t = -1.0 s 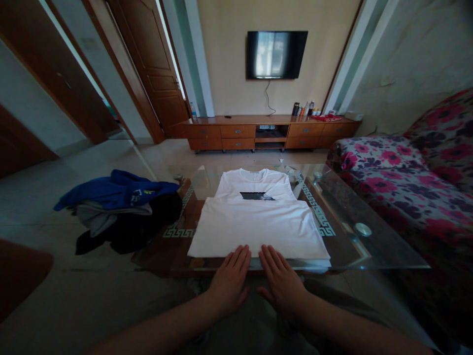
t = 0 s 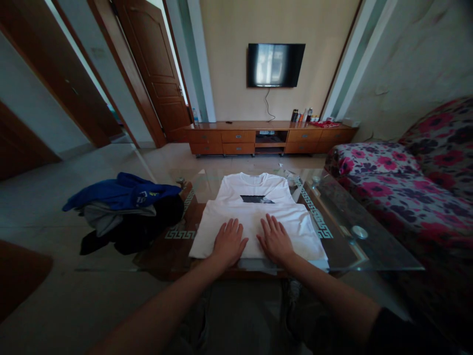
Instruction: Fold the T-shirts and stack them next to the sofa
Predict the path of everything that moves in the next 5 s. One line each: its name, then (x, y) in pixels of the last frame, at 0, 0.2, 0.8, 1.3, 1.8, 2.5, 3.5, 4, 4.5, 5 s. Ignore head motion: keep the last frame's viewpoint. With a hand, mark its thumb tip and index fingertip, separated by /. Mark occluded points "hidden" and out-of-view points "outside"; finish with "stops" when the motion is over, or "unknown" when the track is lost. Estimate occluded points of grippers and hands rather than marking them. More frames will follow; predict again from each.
left hand: (246, 239)/(242, 227) (249, 240)/(250, 225) (222, 234)/(217, 219) (210, 213)/(205, 204) (206, 212)/(205, 211) (203, 212)/(209, 207) (208, 211)/(200, 206) (244, 228)/(245, 215) (223, 221)/(217, 209) (221, 223)/(212, 210)
right hand: (259, 237)/(263, 221) (250, 238)/(250, 223) (298, 230)/(303, 217) (296, 211)/(301, 204) (302, 209)/(304, 210) (305, 213)/(301, 211) (301, 212)/(300, 206) (256, 231)/(256, 217) (286, 221)/(290, 209) (288, 222)/(293, 211)

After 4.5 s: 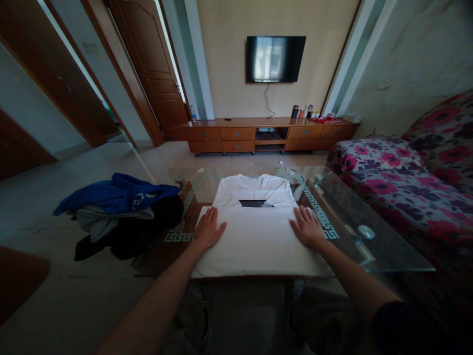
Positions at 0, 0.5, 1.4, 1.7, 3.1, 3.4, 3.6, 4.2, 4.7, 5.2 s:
white T-shirt: (256, 228) (256, 229) (256, 228) (255, 230) (254, 229) (254, 229) (254, 230) (259, 230) (260, 244) (262, 243)
left hand: (225, 223)/(218, 210) (223, 225)/(213, 211) (219, 198)/(217, 192) (221, 194)/(221, 187) (222, 185)/(224, 178) (223, 185)/(222, 179) (222, 184)/(224, 181) (216, 183)/(217, 183) (212, 257)/(219, 244) (233, 256)/(234, 252)
right hand: (291, 222)/(295, 209) (293, 223)/(297, 211) (288, 193)/(294, 188) (284, 190)/(289, 184) (278, 183)/(282, 182) (277, 182)/(276, 185) (278, 183)/(277, 184) (295, 182)/(297, 178) (316, 257)/(303, 241) (295, 256)/(290, 242)

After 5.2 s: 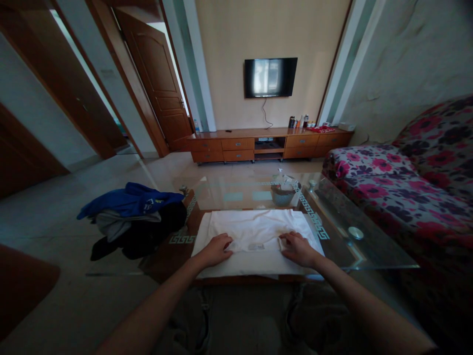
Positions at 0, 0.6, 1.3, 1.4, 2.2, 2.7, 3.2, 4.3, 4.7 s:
white T-shirt: (256, 242) (255, 241) (254, 241) (255, 241) (254, 241) (255, 245) (254, 243) (255, 231) (255, 231)
left hand: (230, 252)/(231, 250) (219, 267)/(224, 264) (211, 225)/(210, 220) (213, 224)/(213, 216) (213, 222)/(209, 216) (213, 245)/(204, 250) (212, 241)/(208, 242) (237, 239)/(238, 228) (237, 238)/(237, 224)
right hand: (286, 253)/(281, 241) (294, 264)/(287, 262) (294, 220)/(292, 212) (292, 220)/(289, 215) (291, 220)/(296, 216) (299, 242)/(307, 248) (300, 241)/(306, 245) (278, 234)/(275, 224) (271, 237)/(275, 222)

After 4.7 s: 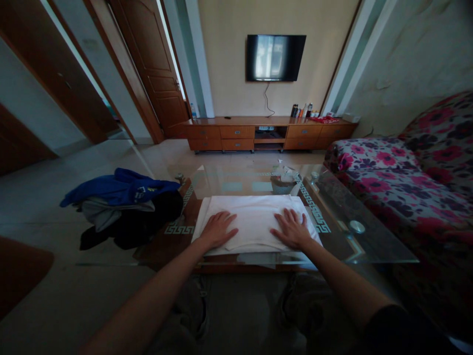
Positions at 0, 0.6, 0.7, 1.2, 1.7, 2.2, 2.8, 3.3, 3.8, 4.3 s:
left hand: (236, 230)/(236, 216) (240, 216)/(237, 204) (235, 214)/(232, 203) (245, 207)/(246, 196) (226, 204)/(221, 195) (241, 212)/(241, 202) (225, 222)/(224, 208) (238, 231)/(236, 215) (222, 224)/(222, 213) (207, 222)/(194, 217)
right hand: (272, 230)/(276, 214) (259, 209)/(261, 200) (269, 207)/(273, 198) (242, 203)/(245, 196) (281, 201)/(286, 194) (260, 209)/(263, 198) (290, 220)/(292, 208) (269, 231)/(274, 215) (270, 231)/(274, 216) unknown

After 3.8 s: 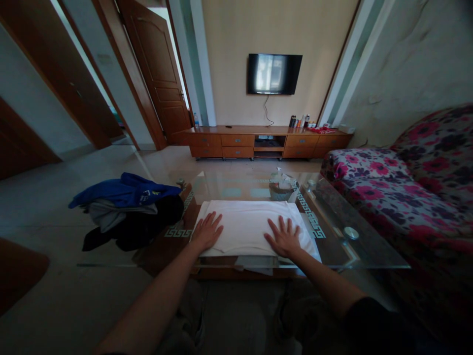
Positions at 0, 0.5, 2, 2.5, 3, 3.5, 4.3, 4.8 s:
white T-shirt: (250, 228) (248, 227) (272, 218) (253, 218) (261, 221) (262, 220) (265, 225) (265, 224)
left hand: (221, 227)/(221, 217) (207, 225)/(194, 220) (253, 223)/(258, 225) (231, 206)/(239, 204) (247, 217)/(249, 214) (259, 230)/(260, 229) (269, 241)/(268, 241) (272, 247)/(274, 248)

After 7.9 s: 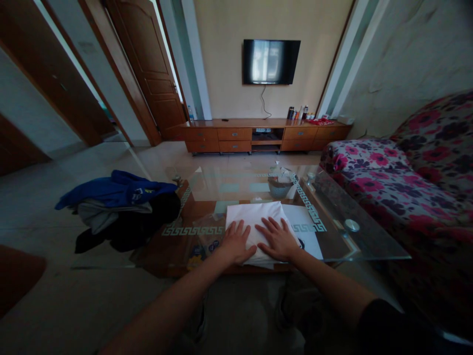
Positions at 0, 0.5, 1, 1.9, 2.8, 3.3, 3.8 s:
white T-shirt: (257, 229) (259, 232) (256, 231) (258, 233) (260, 229) (265, 224) (290, 227)
left hand: (256, 246)/(250, 228) (256, 226)/(259, 212) (242, 214)/(236, 204) (233, 207)/(230, 204) (241, 222)/(240, 210) (244, 224)/(241, 213) (263, 251)/(261, 251)
right hand: (259, 245)/(258, 227) (239, 219)/(241, 207) (265, 212)/(270, 203) (273, 216)/(280, 203) (275, 216)/(275, 210) (259, 230)/(267, 217) (268, 220)/(275, 209)

